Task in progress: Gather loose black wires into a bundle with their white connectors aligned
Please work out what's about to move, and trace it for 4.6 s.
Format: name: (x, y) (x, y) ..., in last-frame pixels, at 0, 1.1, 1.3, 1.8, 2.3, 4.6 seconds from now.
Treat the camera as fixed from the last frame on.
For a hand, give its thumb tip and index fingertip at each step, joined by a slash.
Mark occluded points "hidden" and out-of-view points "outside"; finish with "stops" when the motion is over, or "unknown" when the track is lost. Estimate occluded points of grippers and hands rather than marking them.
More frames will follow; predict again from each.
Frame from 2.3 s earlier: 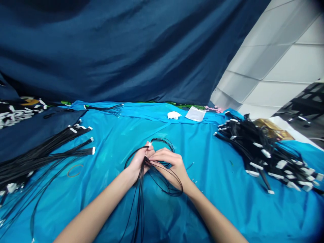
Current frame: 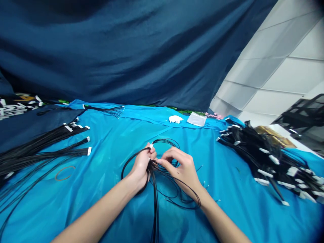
left hand: (152, 141)/(152, 153) (154, 141)/(152, 153) (153, 140)/(151, 153) (154, 144)/(151, 153) (154, 143)/(151, 153) (161, 146)/(156, 156)
right hand: (158, 160)/(161, 164) (177, 152)/(170, 149) (174, 156)/(168, 154) (168, 163)/(161, 161) (172, 157)/(164, 153) (157, 168)/(152, 170)

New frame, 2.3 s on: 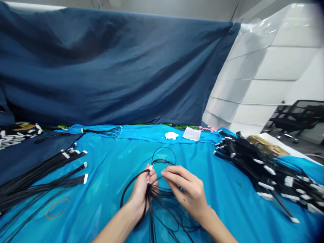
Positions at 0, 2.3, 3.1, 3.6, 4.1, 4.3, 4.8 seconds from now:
black wire bundle with white connectors: (150, 189) (152, 197) (152, 199) (151, 196) (157, 194) (160, 195) (158, 197)
left hand: (152, 164)/(150, 175) (159, 167)/(155, 178) (155, 163)/(153, 176) (155, 162)/(154, 175) (160, 164)/(160, 178) (165, 167)/(163, 180) (158, 164)/(159, 181)
right hand: (169, 178)/(161, 175) (156, 193)/(151, 195) (160, 195)/(152, 197) (159, 193)/(148, 195) (164, 197)/(156, 195) (165, 198)/(159, 196) (174, 200)/(170, 201)

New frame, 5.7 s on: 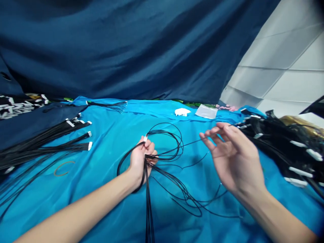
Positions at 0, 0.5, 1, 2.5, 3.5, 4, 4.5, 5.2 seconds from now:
black wire bundle with white connectors: (147, 159) (148, 164) (151, 171) (153, 173) (152, 173) (153, 173) (154, 174) (147, 164)
left hand: (147, 136)/(146, 147) (142, 136)/(147, 152) (143, 140)/(153, 159) (147, 145)/(155, 163) (148, 143)/(153, 160) (150, 144)/(154, 162) (153, 142)/(156, 160) (151, 134)/(151, 150)
right hand: (226, 126)/(221, 127) (207, 138)/(202, 129) (160, 155)/(161, 160) (163, 156)/(159, 158) (163, 160)/(159, 154) (163, 160)/(161, 158) (164, 156)/(161, 156) (156, 176)/(143, 170)

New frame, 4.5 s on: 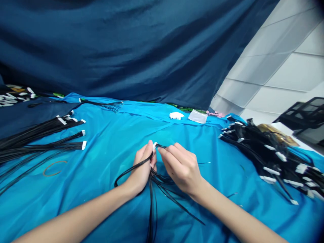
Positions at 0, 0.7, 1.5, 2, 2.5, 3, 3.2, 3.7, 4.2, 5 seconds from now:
black wire bundle with white connectors: (152, 172) (146, 163) (148, 163) (145, 160) (147, 163) (149, 169) stops
left hand: (151, 142)/(154, 159) (150, 135)/(148, 150) (153, 138)/(150, 151) (147, 134)/(146, 147) (142, 134)/(145, 150) (143, 138)/(148, 155) (143, 139)/(148, 156) stops
right hand: (162, 156)/(159, 155) (155, 174)/(143, 168) (159, 162)/(153, 162) (178, 137)/(176, 138) (187, 132)/(183, 128) (162, 151)/(159, 155) (163, 151)/(160, 157) stops

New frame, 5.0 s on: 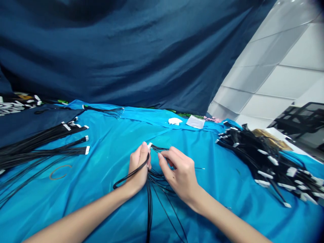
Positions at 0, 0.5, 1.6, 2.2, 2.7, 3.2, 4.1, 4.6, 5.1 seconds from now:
black wire bundle with white connectors: (149, 173) (149, 173) (140, 159) (143, 163) (145, 167) (144, 165) (139, 158) stops
left hand: (145, 145)/(149, 161) (146, 146)/(149, 161) (139, 133)/(141, 146) unknown
right hand: (161, 156)/(159, 162) (162, 156)/(160, 162) (156, 169)/(147, 172) (156, 169)/(149, 169) (152, 176)/(145, 175) (160, 163)/(155, 162) (205, 126)/(202, 122) (201, 130)/(197, 127) (187, 197)/(176, 192)

